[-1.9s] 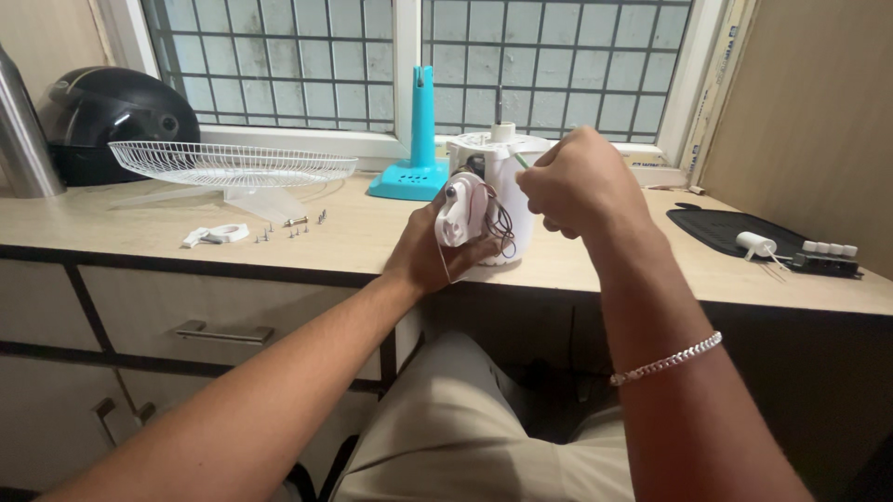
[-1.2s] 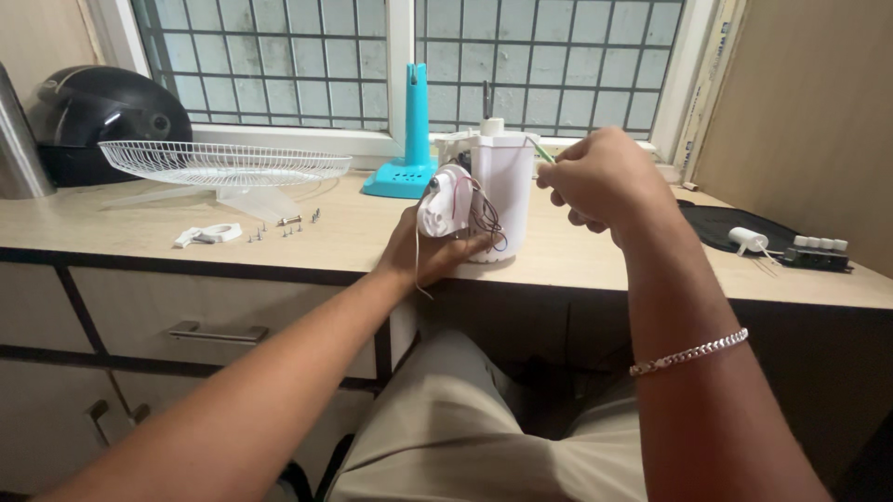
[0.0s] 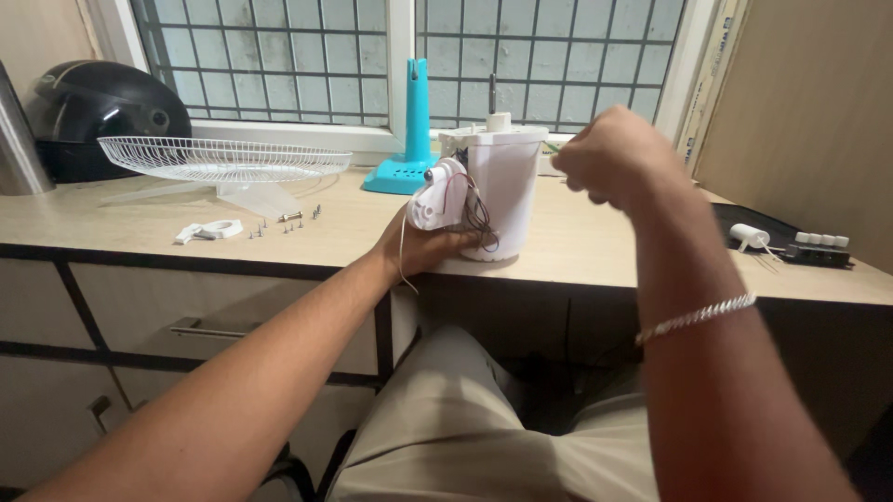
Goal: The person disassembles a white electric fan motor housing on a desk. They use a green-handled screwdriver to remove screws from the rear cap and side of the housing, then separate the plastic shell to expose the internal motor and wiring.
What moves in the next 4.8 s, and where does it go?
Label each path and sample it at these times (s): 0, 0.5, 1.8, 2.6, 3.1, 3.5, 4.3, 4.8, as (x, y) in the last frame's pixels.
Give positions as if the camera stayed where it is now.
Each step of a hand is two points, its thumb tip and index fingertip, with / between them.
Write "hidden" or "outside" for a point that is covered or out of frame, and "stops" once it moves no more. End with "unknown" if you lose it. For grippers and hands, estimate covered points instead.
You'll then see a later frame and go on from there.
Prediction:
green-handled screwdriver: (555, 149) (570, 154) (549, 162) (547, 164) (558, 144) (517, 134) (528, 130) (541, 127)
white cylindrical motor housing: (500, 197) (497, 196) (479, 197) stops
metal fan motor with white bracket and wires: (466, 181) (472, 175) (506, 173) (507, 175) (504, 183) (503, 178) stops
left hand: (484, 241)/(478, 211) (460, 192)/(474, 175) (475, 158)/(433, 126) (509, 150)/(431, 50) (498, 102)/(484, 101) (510, 80)/(509, 106) (502, 83)/(502, 102) (506, 144)/(467, 110)
right hand: (561, 162)/(576, 186) (561, 157)/(570, 184) (499, 208)/(520, 173) (494, 206)/(519, 173) (507, 150)/(532, 144) (519, 156)/(508, 131) (522, 138)/(521, 128) (524, 147)/(527, 130)

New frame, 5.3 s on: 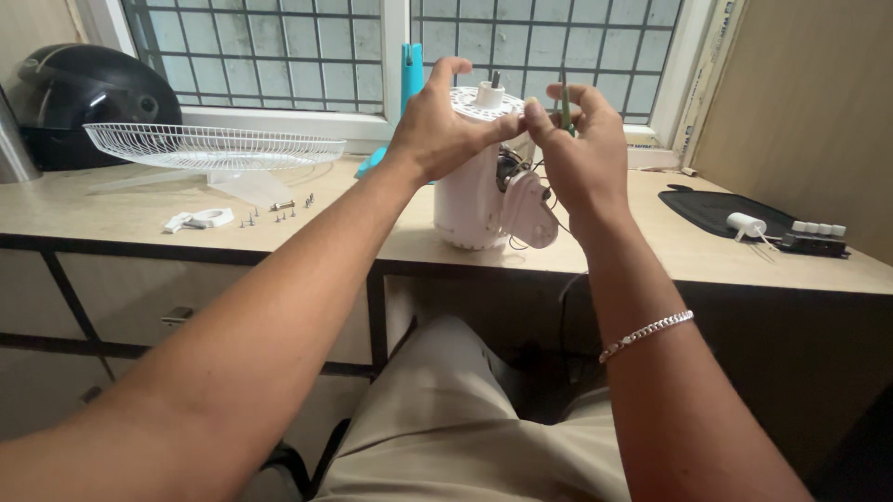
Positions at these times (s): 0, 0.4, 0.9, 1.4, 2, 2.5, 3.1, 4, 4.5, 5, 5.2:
green-handled screwdriver: (565, 106) (591, 104) (606, 119) (658, 127) (693, 196) (710, 185) (584, 174) (622, 118) (654, 98) (663, 105) (652, 109)
white cylindrical motor housing: (473, 190) (474, 191) (478, 191) (483, 183) (483, 166) (482, 163) (480, 162) (505, 149) (523, 137) (547, 154) (547, 154)
white perforated round cap: (488, 103) (500, 82) (513, 76) (570, 61) (664, 213) (687, 228) stops
metal fan motor with white bracket and wires: (509, 170) (512, 171) (516, 174) (517, 181) (516, 176) (518, 171) (516, 168) (513, 133) (526, 131) (556, 152) (550, 154)
left hand: (523, 128)/(465, 66) (540, 114)/(477, 48) (552, 121)/(465, 15) (530, 155)/(451, 95) (533, 161)/(455, 105) (525, 171)/(450, 137) (530, 164)/(447, 132) (548, 181)/(470, 113) (560, 195)/(485, 103) (572, 221)/(516, 111) (571, 221)/(509, 111)
right hand: (534, 105)/(550, 88) (556, 89)/(551, 85) (580, 93)/(550, 87) (616, 91)/(596, 93) (660, 215)/(680, 210) (694, 221)/(698, 232) (555, 159)/(543, 174) (603, 111)/(590, 147) (632, 76)/(581, 150) (602, 131)/(582, 161) (598, 137)/(576, 161)

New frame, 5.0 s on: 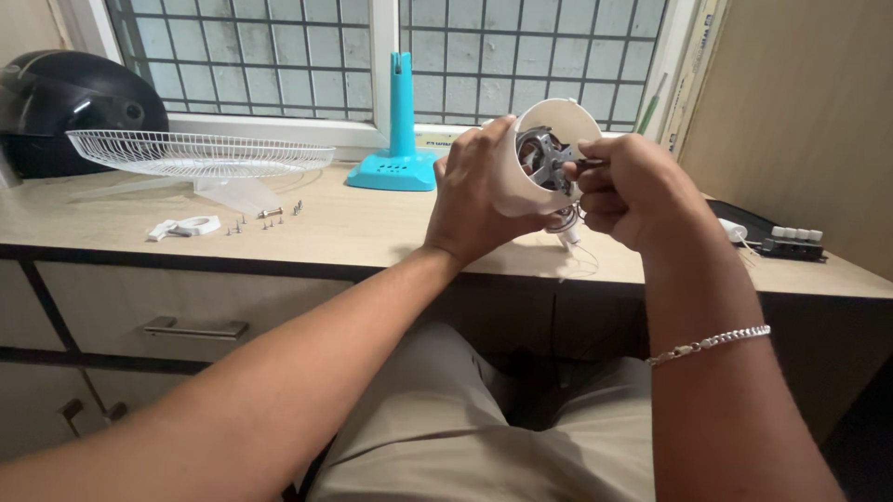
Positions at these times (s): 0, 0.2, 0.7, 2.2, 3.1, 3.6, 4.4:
green-handled screwdriver: (647, 116) (637, 119) (650, 100) (651, 102) (623, 137) (675, 125) (669, 121)
white cylindrical motor housing: (537, 162) (537, 162) (534, 165) (538, 182) (533, 179) (538, 186) (539, 183)
metal fan motor with white bracket and wires: (546, 160) (540, 162) (545, 162) (546, 181) (541, 173) (556, 172) (567, 167)
left hand: (561, 227)/(506, 120) (560, 227)/(499, 120) (557, 226)/(513, 126) (555, 237)/(508, 149) (560, 235)/(502, 144) (563, 250)/(521, 145) (564, 243)/(519, 141)
right hand: (590, 140)/(570, 169) (586, 146)/(565, 169) (596, 137)/(575, 161) (610, 125)/(594, 163) (592, 106)/(568, 135) (627, 90)/(605, 121) (617, 82)/(593, 120)

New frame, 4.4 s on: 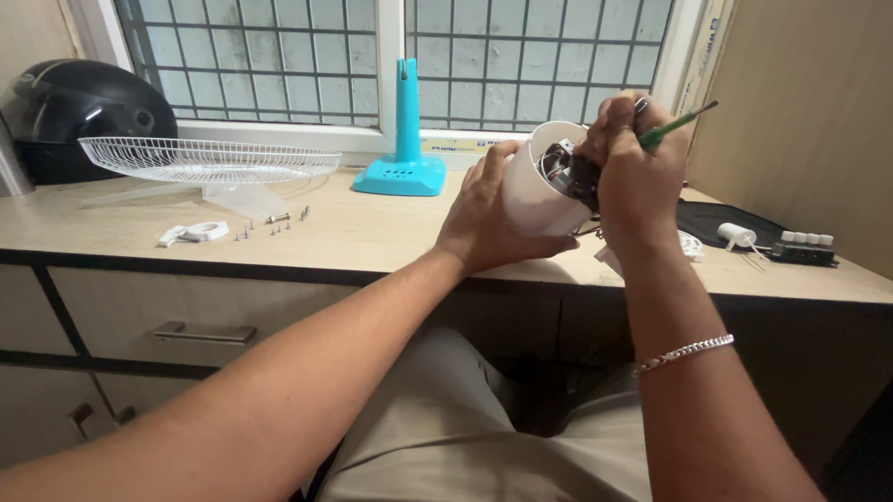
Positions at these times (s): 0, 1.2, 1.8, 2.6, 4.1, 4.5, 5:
green-handled screwdriver: (674, 125) (857, 98) (712, 153) (600, 148) (588, 132) (627, 136) (611, 160)
white cylindrical motor housing: (544, 188) (470, 174) (453, 172) (435, 157) (591, 171) (628, 174) (634, 171)
metal fan motor with white bracket and wires: (572, 172) (639, 158) (566, 199) (487, 201) (432, 187) stops
left hand: (569, 247)/(524, 146) (500, 166)/(439, 160) (482, 176)/(392, 173) (510, 249)/(472, 172) (457, 206)/(408, 198) stops
right hand: (622, 88)/(598, 126) (809, 49)/(768, 78) (663, 111)/(638, 139) (549, 119)/(534, 143) (600, 148)/(608, 141) (640, 145)/(643, 129) (596, 134)/(559, 181)

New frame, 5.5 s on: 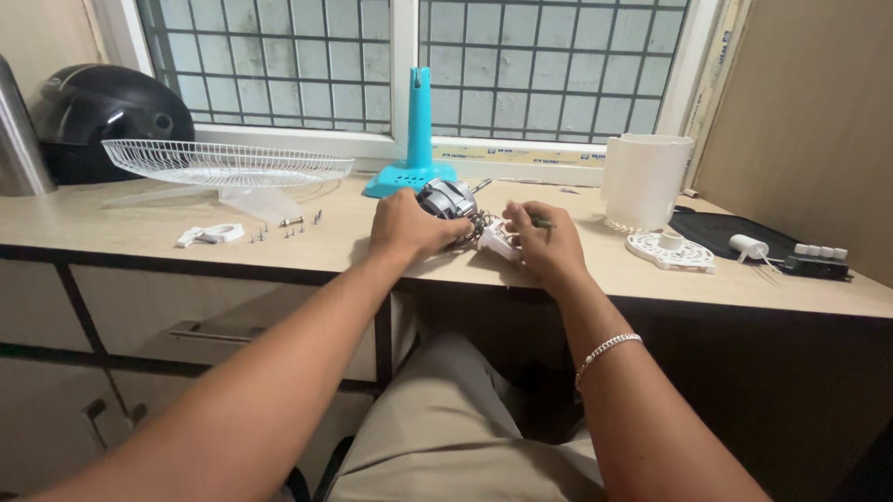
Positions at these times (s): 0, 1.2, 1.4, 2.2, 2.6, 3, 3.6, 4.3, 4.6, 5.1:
green-handled screwdriver: (541, 223) (562, 220) (573, 216) (549, 216) (530, 227) (566, 225) (535, 233) (528, 224) (524, 225) (528, 190)
metal fan motor with white bracket and wires: (446, 205) (466, 209) (469, 208) (468, 210) (469, 210) (475, 203) (471, 205) (478, 207) stops
left hand: (466, 227)/(426, 214) (475, 245)/(434, 203) (471, 247)/(437, 198) (450, 233)/(424, 205) (444, 229)/(427, 206) (418, 213)/(429, 212) (419, 222)/(432, 213) (455, 245)/(465, 208) (453, 245)/(460, 206) (462, 239)/(467, 210)
right hand: (511, 205)/(507, 215) (543, 202)/(542, 207) (547, 197)/(536, 215) (509, 208)/(509, 218) (483, 240)/(491, 227) (535, 225)/(542, 218) (489, 250)/(508, 211) (502, 215)/(498, 207) (499, 217)/(492, 209) (511, 201)/(508, 221)

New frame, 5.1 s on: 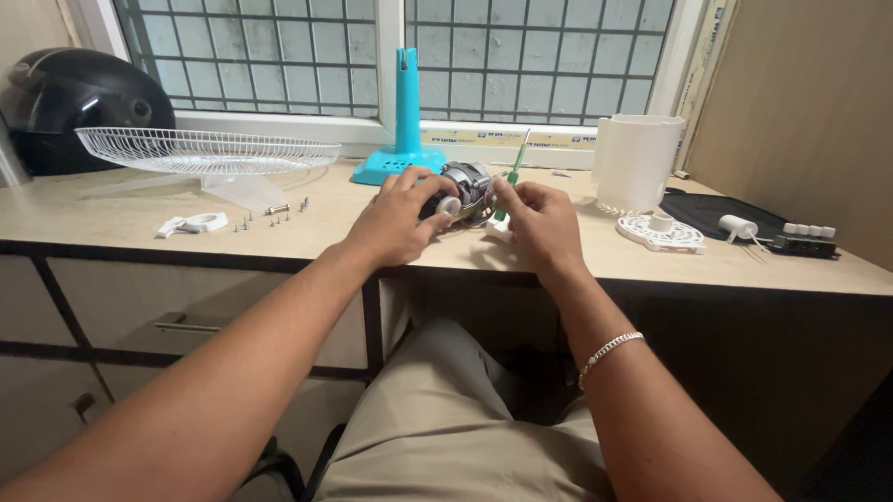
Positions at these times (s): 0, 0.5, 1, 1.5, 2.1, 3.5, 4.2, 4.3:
green-handled screwdriver: (515, 170) (488, 201) (468, 222) (466, 223) (464, 222) (490, 188) (534, 131) (540, 94)
left hand: (448, 222)/(453, 192) (438, 221)/(452, 194) (436, 226)/(447, 193) (436, 228)/(449, 191) (433, 227)/(444, 191) (428, 196)/(433, 167) (436, 178)/(434, 165) (436, 176)/(436, 167)
right hand: (498, 182)/(495, 202) (503, 195)/(492, 206) (489, 208)/(477, 220) (487, 213)/(471, 221) (484, 211)/(470, 220) (502, 184)/(505, 192) (541, 101)/(527, 140) (539, 65)/(523, 104)

